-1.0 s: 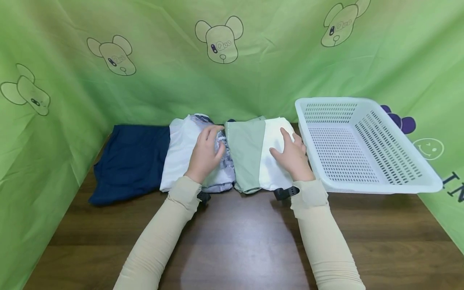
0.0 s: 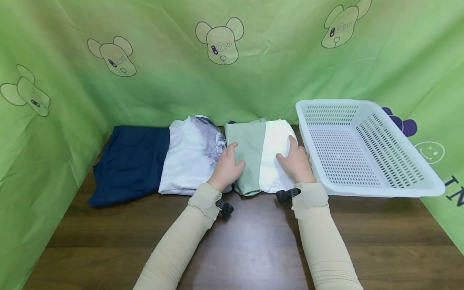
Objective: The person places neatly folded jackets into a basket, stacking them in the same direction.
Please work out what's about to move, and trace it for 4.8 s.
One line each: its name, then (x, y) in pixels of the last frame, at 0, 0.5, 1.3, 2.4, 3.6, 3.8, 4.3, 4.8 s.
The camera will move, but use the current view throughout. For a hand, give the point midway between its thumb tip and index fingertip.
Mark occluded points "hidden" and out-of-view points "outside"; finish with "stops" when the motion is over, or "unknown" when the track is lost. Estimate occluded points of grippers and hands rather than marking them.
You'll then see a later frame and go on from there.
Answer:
green and white folded jacket: (261, 156) (261, 158) (258, 160) (256, 157) (255, 146) (256, 145) (266, 140) (295, 129)
left hand: (251, 151) (245, 150) (254, 154) (252, 152) (249, 141) (249, 139) (257, 132) (284, 121)
right hand: (299, 145) (299, 145) (289, 145) (283, 147) (284, 135) (286, 133) (298, 126) (329, 114)

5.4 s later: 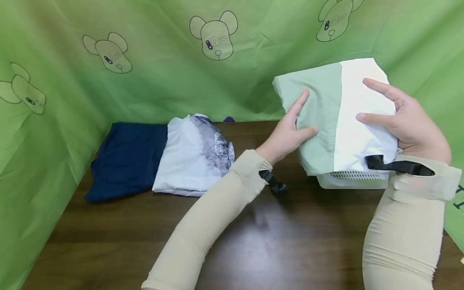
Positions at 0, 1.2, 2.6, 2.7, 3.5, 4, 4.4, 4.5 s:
green and white folded jacket: (338, 117) (345, 142) (335, 142) (333, 143) stops
left hand: (325, 108) (339, 130) (336, 152) (341, 159) (342, 166) (334, 164) (315, 157) (304, 152)
right hand: (374, 102) (367, 131) (362, 134) (360, 135) (362, 138) (362, 123) (343, 113) (337, 111)

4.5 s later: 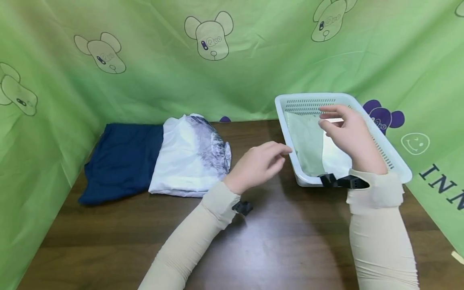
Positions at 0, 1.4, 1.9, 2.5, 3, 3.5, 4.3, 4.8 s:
white folded jacket with gray print: (190, 157) (190, 157) (190, 157) (193, 156) (200, 160) (208, 159) (216, 161) (217, 161)
left hand: (299, 155) (198, 133) (188, 142) (184, 146) (190, 148) (203, 148) (212, 150) (216, 153)
right hand: (332, 113) (252, 139) (245, 148) (239, 152) (239, 151) (240, 149) (242, 154) (244, 153)

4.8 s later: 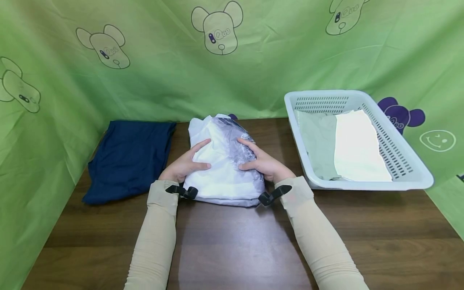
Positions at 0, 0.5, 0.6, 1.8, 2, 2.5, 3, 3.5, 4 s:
white folded jacket with gray print: (224, 161) (225, 160) (225, 160) (228, 160) (229, 159) (226, 155) (227, 150) (237, 146) (265, 137)
left hand: (223, 152) (224, 151) (224, 151) (229, 151) (229, 150) (226, 144) (226, 139) (234, 137) (259, 127)
right hand: (251, 153) (251, 151) (251, 150) (251, 152) (250, 151) (249, 146) (251, 140) (261, 136) (291, 124)

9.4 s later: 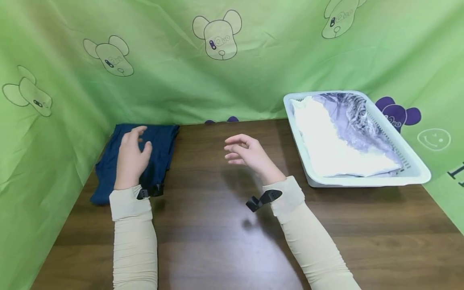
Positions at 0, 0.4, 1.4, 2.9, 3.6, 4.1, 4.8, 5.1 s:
navy blue folded jacket: (136, 161) (137, 161) (163, 160) (191, 167) (196, 168) (205, 168) (210, 171) (212, 171)
left hand: (159, 134) (137, 148) (154, 160) (176, 151) unknown
right hand: (241, 145) (239, 150) (238, 155) stops

